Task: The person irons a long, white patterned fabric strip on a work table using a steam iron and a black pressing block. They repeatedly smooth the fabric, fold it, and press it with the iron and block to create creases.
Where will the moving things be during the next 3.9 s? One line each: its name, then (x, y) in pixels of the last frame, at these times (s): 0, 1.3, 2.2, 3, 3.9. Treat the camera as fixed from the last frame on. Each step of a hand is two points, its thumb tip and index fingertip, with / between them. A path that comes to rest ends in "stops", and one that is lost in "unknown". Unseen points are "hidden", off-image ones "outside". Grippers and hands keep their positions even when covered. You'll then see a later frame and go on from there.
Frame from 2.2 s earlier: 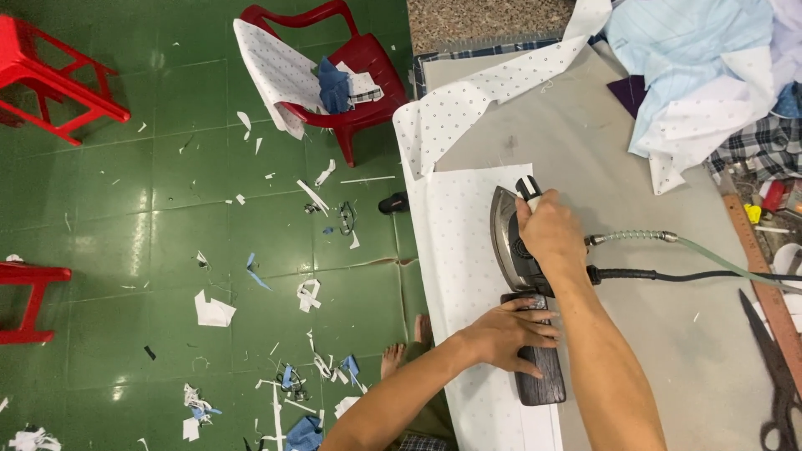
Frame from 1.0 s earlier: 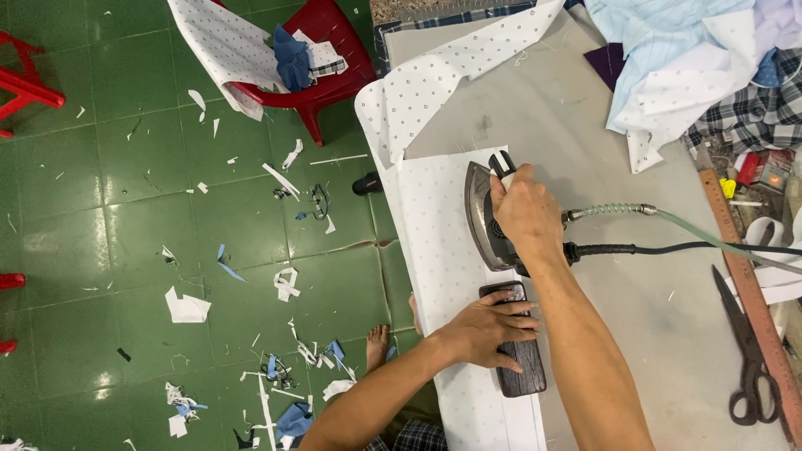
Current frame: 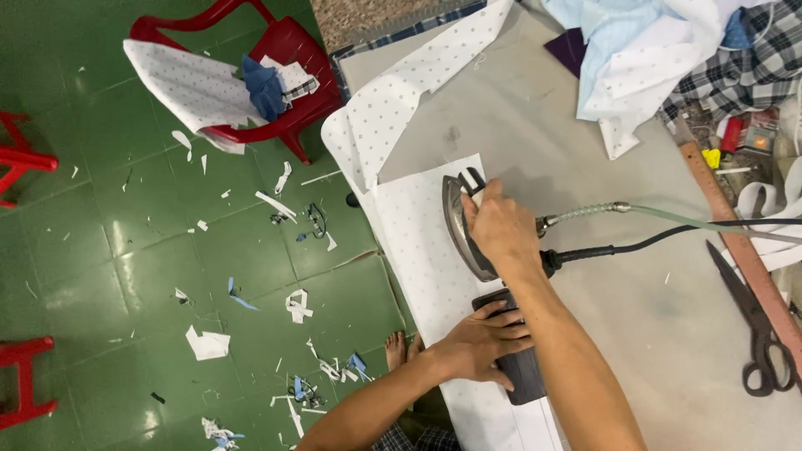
steam iron: (479, 229) (632, 396) outside (619, 424) (493, 259)
black pressing block: (513, 346) (477, 218) (531, 403) (430, 184) (429, 119)
left hand: (514, 388)/(539, 339) (453, 231)/(501, 220) (496, 405)/(553, 406) (444, 206)/(441, 168) (444, 143)/(443, 104)
right hand: (464, 195)/(489, 204) (640, 376)/(665, 388) outside (630, 404)/(653, 403) (483, 249)/(513, 254)

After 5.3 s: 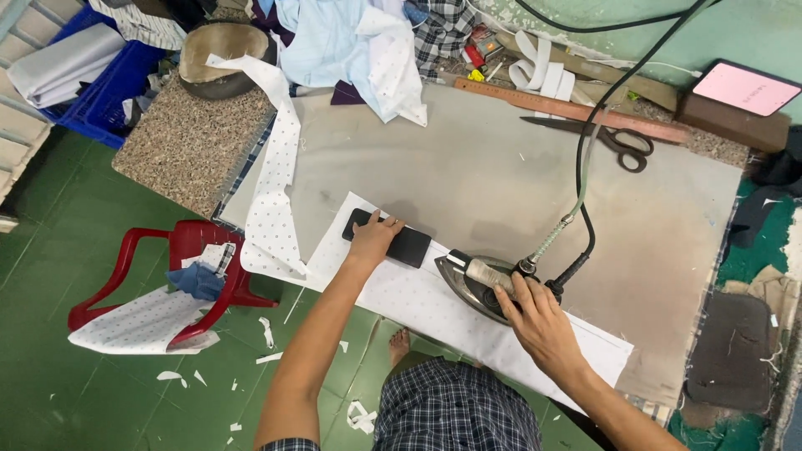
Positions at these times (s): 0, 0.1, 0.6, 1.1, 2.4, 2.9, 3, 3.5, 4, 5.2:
steam iron: (486, 284) (486, 284) (485, 286) (485, 284) (363, 205) (359, 214) (359, 214) (358, 216) stops
black pressing block: (387, 238) (387, 238) (385, 238) (386, 238) (315, 139) (317, 142) (324, 140) (322, 147) (310, 152) (311, 153)
left hand: (374, 244)/(402, 221) (374, 247)/(403, 221) (375, 256)/(400, 226) (375, 255)/(401, 225) (323, 156)/(317, 125) (326, 158)/(323, 128) (331, 155)/(330, 125) (331, 161)/(337, 135) (320, 167)/(325, 141) (320, 168)/(325, 143)
right hand: (540, 323)/(499, 287) (528, 314)/(491, 275) (465, 285)/(476, 265) (466, 284)/(478, 266) (359, 183)/(384, 186) (362, 192)/(375, 212) (364, 190)/(375, 211) (364, 190)/(377, 210) (359, 190)/(374, 209) (355, 195)/(371, 209)

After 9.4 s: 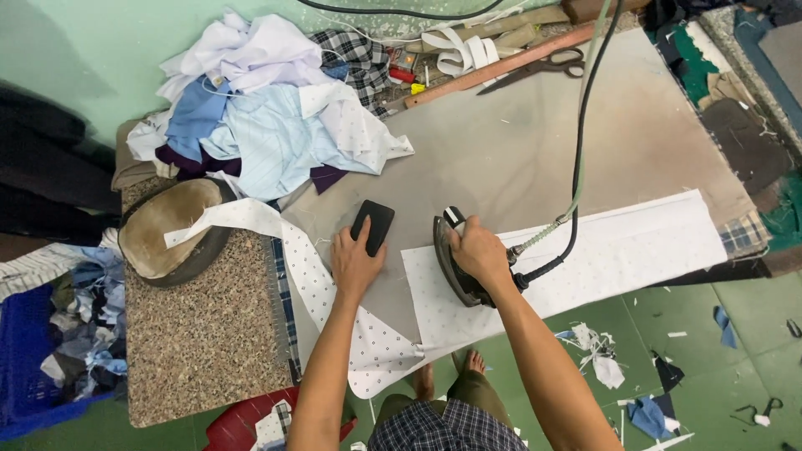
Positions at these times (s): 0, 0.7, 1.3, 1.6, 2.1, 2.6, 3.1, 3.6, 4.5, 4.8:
steam iron: (466, 258) (528, 242) (617, 224) (630, 222) (638, 224) (633, 224) (613, 227) (594, 233) (535, 243) (568, 234)
black pressing block: (365, 238) (415, 259) (493, 255) (487, 256) (489, 256) (489, 254) (484, 254) (439, 272) (422, 272) (424, 270)
left hand: (384, 244)/(367, 219) (429, 270)/(429, 232) (502, 267)/(503, 232) (495, 267)/(496, 235) (497, 268)/(496, 231) (500, 265)/(498, 229) (493, 269)/(490, 232) (458, 278)/(436, 248) (461, 261)/(410, 253) (464, 260)/(411, 253)
right hand: (449, 232)/(468, 238) (504, 252)/(511, 238) (600, 231)/(602, 215) (610, 229)/(613, 216) (616, 231)/(617, 216) (635, 229)/(626, 205) (608, 227)/(581, 206) (587, 236)/(582, 212) (521, 246)/(529, 227) (556, 236)/(560, 220)

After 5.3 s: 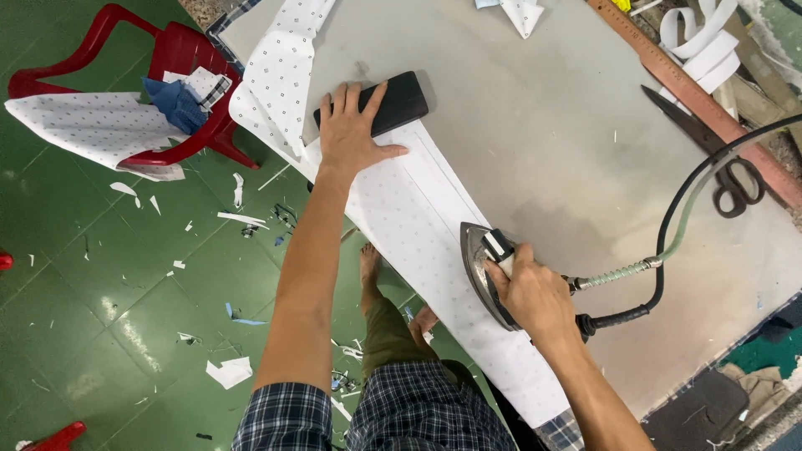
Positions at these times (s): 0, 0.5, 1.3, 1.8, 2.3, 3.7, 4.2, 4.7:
steam iron: (497, 276) (488, 262) (495, 257) (514, 260) (505, 283) (434, 202) (436, 208) (460, 248)
black pressing block: (371, 108) (371, 106) (373, 105) (375, 107) (389, 311) (513, 285) (516, 290) (528, 317)
left hand: (407, 149)/(384, 82) (407, 148)/(383, 80) (407, 150)/(385, 81) (392, 132)/(381, 88) (394, 307)/(388, 283) (499, 298)/(547, 303) (529, 333)/(550, 296) (536, 356)/(563, 324)
right hand: (485, 265)/(516, 272) (482, 251)/(512, 255) (480, 245)/(507, 250) (488, 246)/(508, 252) (491, 259)/(505, 239) (413, 178)/(446, 178) (413, 176)/(444, 177) (433, 219)/(467, 217)

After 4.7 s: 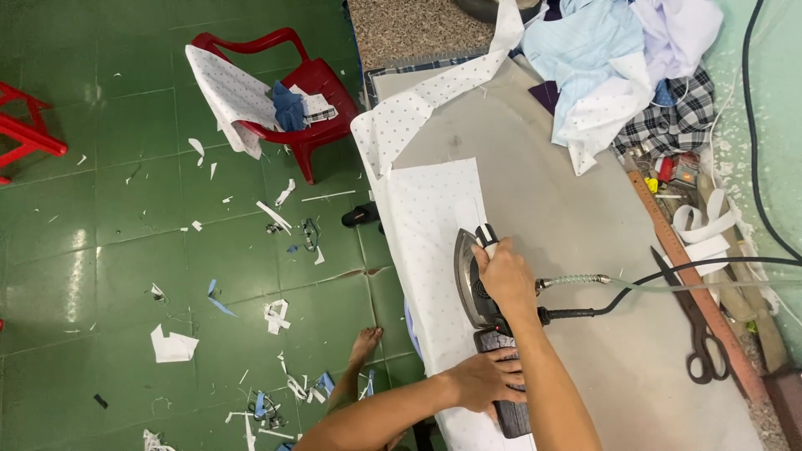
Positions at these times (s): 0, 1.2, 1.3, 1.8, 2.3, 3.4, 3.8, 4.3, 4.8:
steam iron: (484, 279) (469, 217) (468, 213) (463, 196) (463, 195) (465, 212) (462, 204) stops
black pressing block: (505, 382) (496, 327) stops
left hand: (499, 421)/(533, 400) (487, 367)/(520, 343) (486, 373)/(521, 344) (490, 373)/(521, 341) (494, 370)/(521, 340) stops
right hand: (475, 246)/(498, 260) (465, 188)/(486, 201) (465, 184)/(487, 194) (462, 167)/(484, 176) (463, 163)/(480, 174) (462, 179)/(482, 192) (461, 172)/(481, 183) (460, 164)/(481, 173) (463, 166)/(481, 178)

